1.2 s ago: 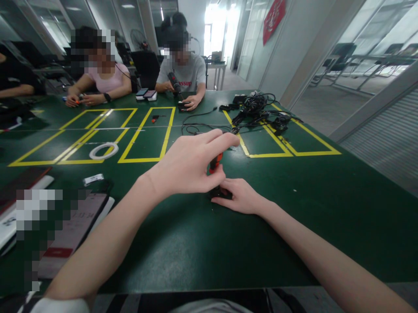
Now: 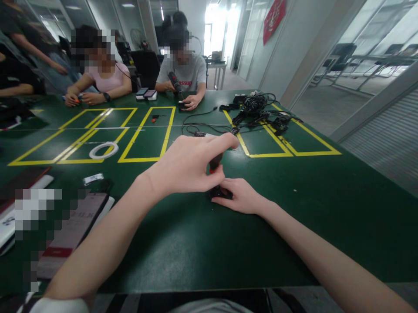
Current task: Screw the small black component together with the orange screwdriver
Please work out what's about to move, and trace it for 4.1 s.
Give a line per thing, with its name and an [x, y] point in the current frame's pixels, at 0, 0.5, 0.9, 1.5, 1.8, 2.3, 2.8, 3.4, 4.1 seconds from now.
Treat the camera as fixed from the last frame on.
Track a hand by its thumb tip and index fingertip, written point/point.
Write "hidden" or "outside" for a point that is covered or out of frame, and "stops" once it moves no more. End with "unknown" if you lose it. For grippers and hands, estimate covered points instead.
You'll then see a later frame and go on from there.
orange and black screwdriver: [216, 163] [218, 164] [220, 168] [217, 158] [217, 157] [212, 151] [211, 148] [221, 160] [205, 154]
left hand: [219, 166]/[233, 150] [223, 163]/[234, 148] [224, 169]/[221, 166] [238, 161]/[219, 164] [237, 161]/[219, 165] [228, 151]/[211, 157] [242, 137]/[229, 146] [237, 140]/[221, 148] [237, 122]/[213, 148]

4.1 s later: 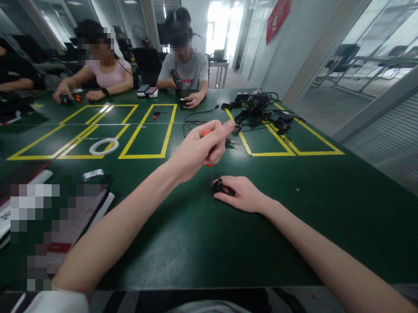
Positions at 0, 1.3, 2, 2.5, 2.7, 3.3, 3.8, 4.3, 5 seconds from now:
orange and black screwdriver: [208, 150] [224, 158] [220, 149] [209, 150] [215, 155] [212, 155] [214, 156] [216, 156] [221, 157]
left hand: [242, 117]/[216, 144] [250, 143]/[223, 144] [247, 144]/[225, 155] [218, 157]/[215, 149] [220, 162]/[219, 152] [217, 155]/[236, 145] [221, 158]/[244, 136] [222, 159]/[246, 137] [224, 160]/[249, 138]

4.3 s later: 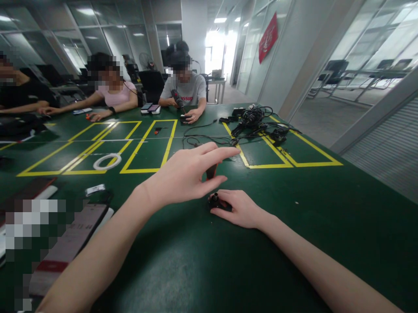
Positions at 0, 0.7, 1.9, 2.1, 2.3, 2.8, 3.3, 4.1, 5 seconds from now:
left hand: [217, 174]/[239, 154] [219, 175]/[242, 154] [218, 173]/[222, 165] [216, 174]/[223, 167] [217, 175]/[220, 165] [222, 181]/[220, 174] [220, 178]/[222, 164] [220, 177]/[221, 166] [220, 179]/[225, 167]

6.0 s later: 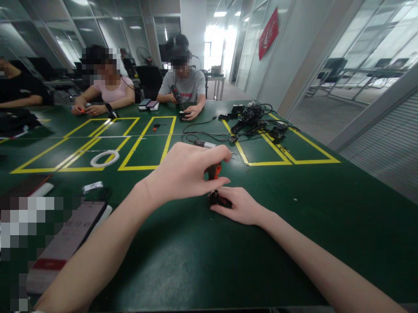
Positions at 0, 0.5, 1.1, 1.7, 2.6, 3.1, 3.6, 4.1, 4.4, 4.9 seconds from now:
orange and black screwdriver: [214, 172] [212, 170] [213, 169] [213, 167] [217, 167] [219, 166] [210, 172] [214, 168] [215, 167] [217, 163]
left hand: [224, 177]/[223, 164] [218, 175]/[226, 161] [219, 175]/[225, 160] [220, 167]/[237, 148] [226, 170]/[241, 156] [222, 168]/[242, 156] [220, 169]/[219, 166] [220, 166]/[253, 143] [227, 172]/[245, 143] [221, 166]/[239, 144]

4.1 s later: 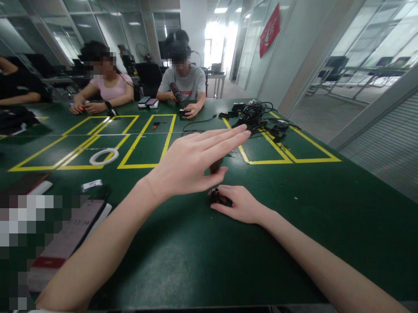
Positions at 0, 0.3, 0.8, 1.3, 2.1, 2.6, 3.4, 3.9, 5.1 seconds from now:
left hand: [221, 164]/[256, 140] [228, 170]/[247, 141] [222, 164]/[241, 142] [224, 168]/[245, 146] [235, 169]/[225, 148] [214, 173]/[222, 163] [216, 169]/[228, 152] [221, 170]/[231, 147] [217, 171]/[232, 154]

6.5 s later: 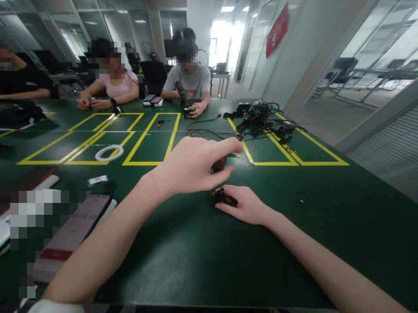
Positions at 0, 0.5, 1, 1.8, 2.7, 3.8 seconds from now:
orange and black screwdriver: [219, 165] [219, 171] stops
left hand: [229, 167]/[237, 155] [228, 165]/[237, 165] [225, 164]/[244, 160] [230, 164]/[248, 158] [230, 166]/[253, 156] [228, 164]/[259, 151]

